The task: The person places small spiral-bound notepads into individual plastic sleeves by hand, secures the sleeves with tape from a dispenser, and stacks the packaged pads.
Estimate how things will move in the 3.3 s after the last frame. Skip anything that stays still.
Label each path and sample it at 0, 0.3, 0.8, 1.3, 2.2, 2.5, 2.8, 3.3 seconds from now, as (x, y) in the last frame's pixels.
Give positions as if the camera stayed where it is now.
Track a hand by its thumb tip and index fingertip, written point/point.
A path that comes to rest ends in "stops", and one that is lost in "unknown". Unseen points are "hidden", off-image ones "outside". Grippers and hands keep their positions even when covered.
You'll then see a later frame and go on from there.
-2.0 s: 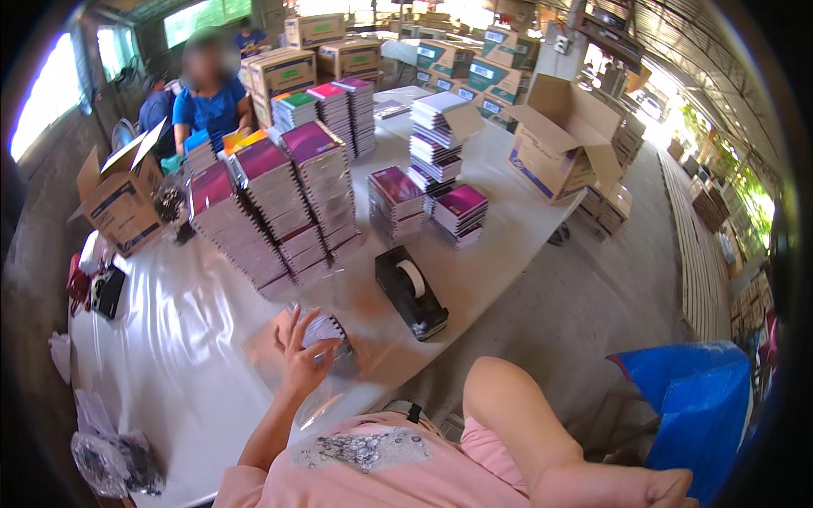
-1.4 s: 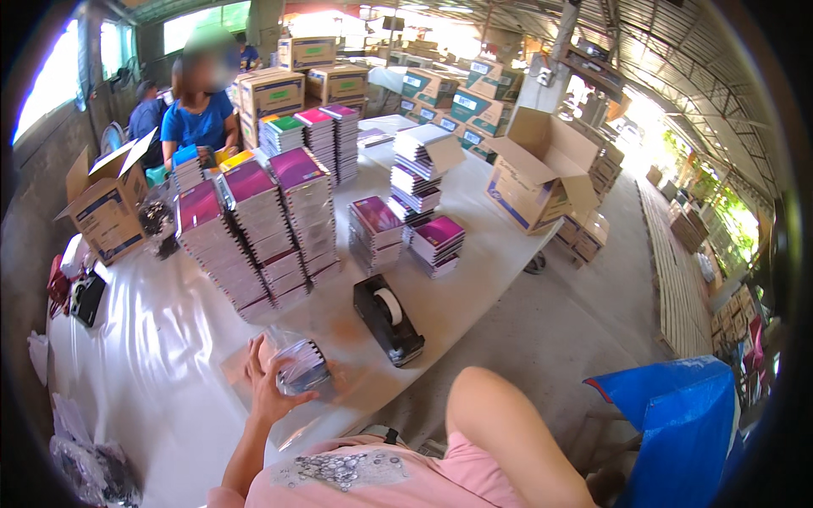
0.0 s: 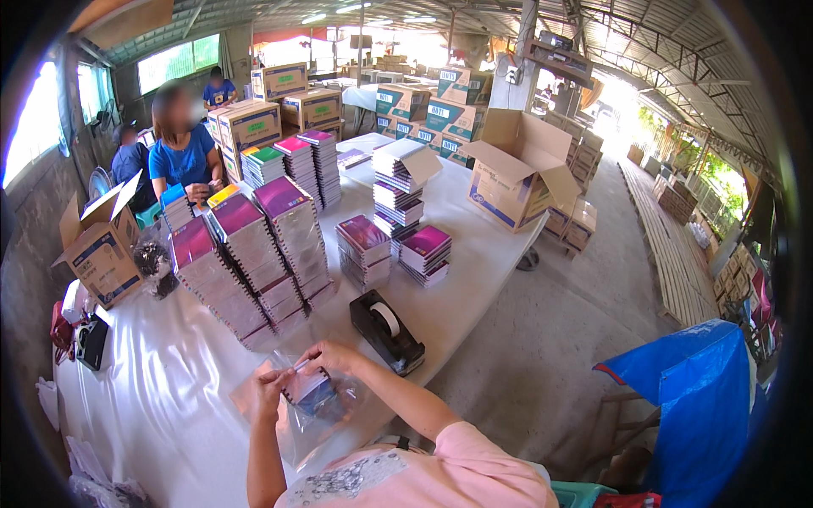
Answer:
left hand: (295, 378)/(292, 373) (291, 366)/(287, 360) (293, 379)/(291, 375) (311, 397)/(286, 365) (309, 396)/(306, 383) (313, 395)/(311, 381) (314, 398)/(303, 377) (318, 404)/(308, 380)
right hand: (304, 373)/(296, 368) (304, 375)/(300, 370) (304, 375)/(301, 366) (313, 382)/(311, 378) (421, 343)/(414, 343) (433, 369)/(429, 364) (378, 372)/(375, 373) (322, 387)/(330, 405)

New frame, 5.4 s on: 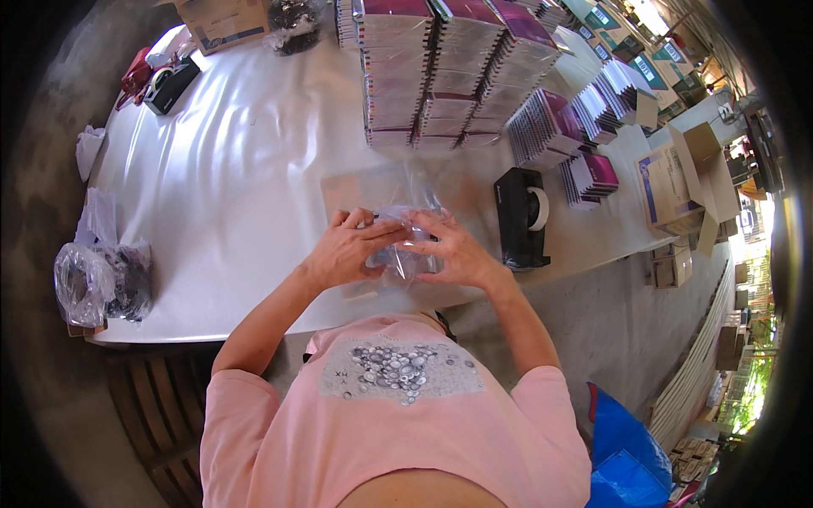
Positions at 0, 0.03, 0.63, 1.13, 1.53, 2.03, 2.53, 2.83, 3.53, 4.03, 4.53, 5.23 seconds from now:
left hand: (376, 270)/(405, 233) (374, 270)/(402, 232) (364, 262)/(398, 230) (358, 265)/(403, 237) (357, 265)/(406, 235) (356, 271)/(414, 241) (373, 269)/(407, 244) (419, 246)/(423, 233) (410, 231)/(385, 166) (409, 215)/(403, 212) (397, 221)/(399, 209) (380, 250)/(400, 233)
right hand: (425, 272)/(404, 245) (426, 270)/(406, 243) (462, 179)/(465, 171) (530, 250)/(527, 253) (539, 276)/(540, 276) (415, 222)/(431, 156) (420, 249)/(406, 228) (434, 233)/(466, 181) (431, 211)/(422, 199) (414, 219)/(420, 187) (410, 220)/(410, 211) (524, 249)/(526, 239)

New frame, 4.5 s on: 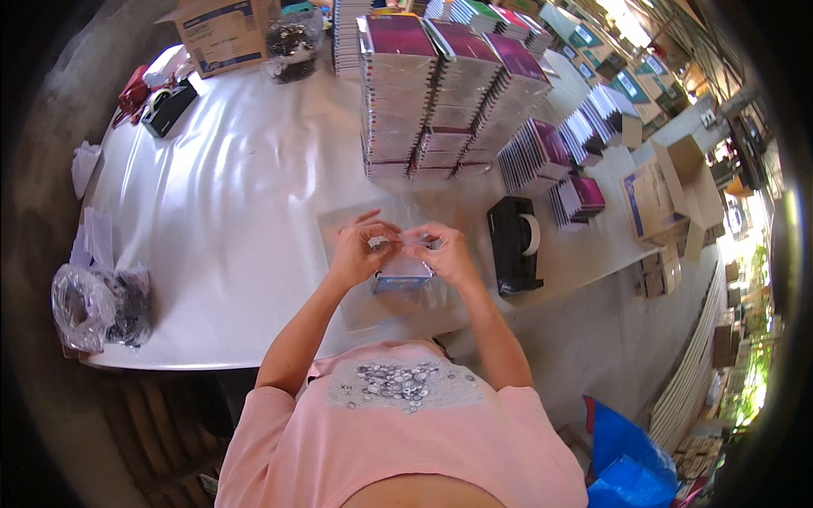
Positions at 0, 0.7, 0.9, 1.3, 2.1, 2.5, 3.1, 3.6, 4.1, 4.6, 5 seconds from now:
plastic-wrapped bundle of spiral notepads: (403, 264) (405, 266) (406, 265) (405, 265) (405, 266) (411, 272) (577, 173) (558, 138) stops
bundle of spiral notepads with purple and blue covers: (583, 197) (583, 197) (583, 197) (583, 197) (583, 197) (583, 197) (583, 197) (583, 197) (579, 198) (573, 198) (604, 212)
left hand: (396, 253)/(398, 242) (381, 281)/(400, 265) (384, 278)/(399, 265) (385, 278)/(400, 265) (390, 288)/(406, 259) (392, 294)/(412, 256) (606, 332)/(647, 373) (600, 261)/(622, 266) (572, 226)/(559, 206) (571, 194)/(559, 202) (604, 209)/(590, 208)
right hand: (409, 251)/(409, 243) (517, 274)/(519, 264) (529, 268)/(528, 269) (532, 301)/(525, 303) (408, 266)/(396, 284) (407, 298)/(412, 314) (578, 182)/(577, 164) (565, 142)/(577, 138) (559, 229)/(579, 202) (551, 220)/(581, 203) (587, 219)/(609, 217)

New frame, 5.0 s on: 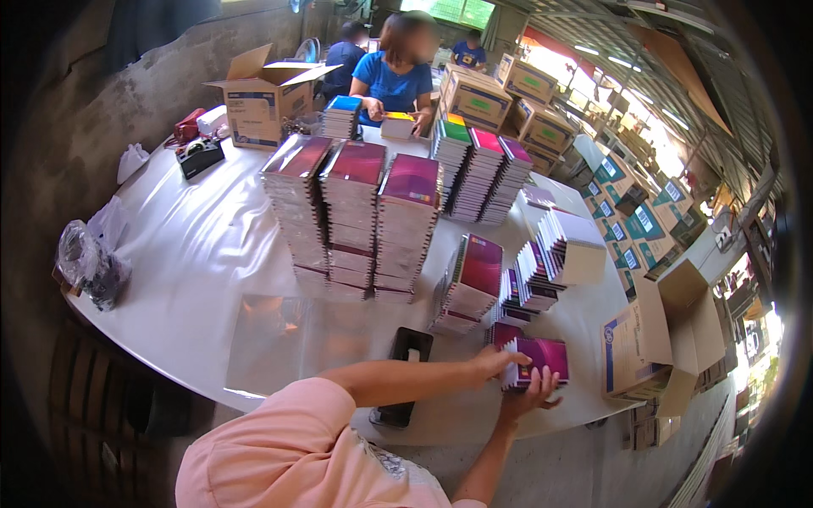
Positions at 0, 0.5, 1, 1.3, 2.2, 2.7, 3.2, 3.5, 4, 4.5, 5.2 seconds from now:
bundle of spiral notepads with purple and blue covers: (536, 362) (336, 381) (304, 364) (305, 367) (321, 344) (317, 344) (318, 344) (311, 342) (319, 339) (318, 345) (319, 335)
clear plastic sleeve: hidden hidden hidden hidden (289, 354) (294, 349) (297, 353) (305, 354) (305, 348) (310, 353) (312, 346)
left hand: (526, 358)/(518, 356) (319, 419)/(308, 343) (303, 391)/(286, 344) (299, 390)/(285, 335) (274, 368)/(255, 342) (274, 356)/(274, 337) (270, 357)/(273, 308) (287, 363)/(285, 310) (282, 365)/(278, 314) (307, 369)/(303, 310) (317, 381)/(307, 307)
right hand: (513, 368)/(537, 368) (322, 396)/(348, 360) (291, 387)/(313, 344) (295, 387)/(309, 354) (312, 339)/(319, 336) (312, 341)/(317, 336) (313, 341)/(316, 336) (308, 340)/(312, 336) (314, 338)/(317, 334) (309, 341)/(316, 338) (317, 335)/(347, 321)

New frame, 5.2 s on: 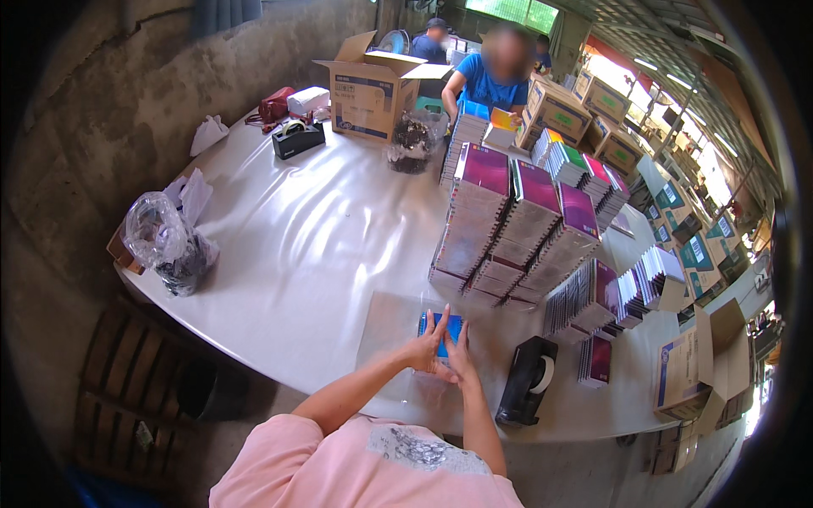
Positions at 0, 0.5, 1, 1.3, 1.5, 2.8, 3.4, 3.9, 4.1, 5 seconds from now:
left hand: (451, 383)/(441, 310) (432, 359)/(433, 316) (419, 357)/(434, 329) (422, 352)/(438, 330) (420, 354)/(434, 332) (427, 357)/(450, 332) (429, 367)/(431, 324) (447, 372)/(443, 324) (446, 366)/(437, 321) (428, 351)/(437, 326)
right hand: (441, 337)/(466, 324) (432, 344)/(462, 322) (443, 343)/(468, 332) (456, 382)/(473, 364) (453, 372)/(481, 355) (467, 296)/(468, 272) (447, 349)/(446, 342) (444, 347)/(439, 338) (443, 348)/(428, 317) (524, 413)/(532, 410)

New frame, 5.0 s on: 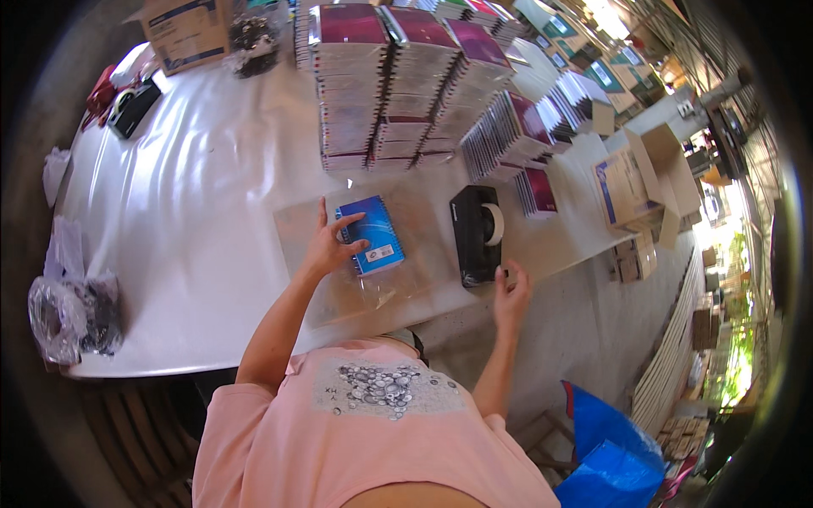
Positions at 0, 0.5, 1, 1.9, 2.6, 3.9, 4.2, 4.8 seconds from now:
left hand: (364, 246)/(360, 216) (369, 246)/(364, 214) (370, 245)/(363, 214) (384, 257)/(317, 220) (348, 272)/(339, 244) (347, 292)/(366, 242) (335, 293)/(365, 244) (325, 292)/(365, 244)
right hand: (492, 272)/(498, 266) (506, 288)/(502, 284) (403, 236)/(412, 194) (374, 239)/(389, 193) (376, 271)/(398, 222) (509, 260)/(516, 252) (495, 267)/(493, 268) (501, 283)/(501, 278)

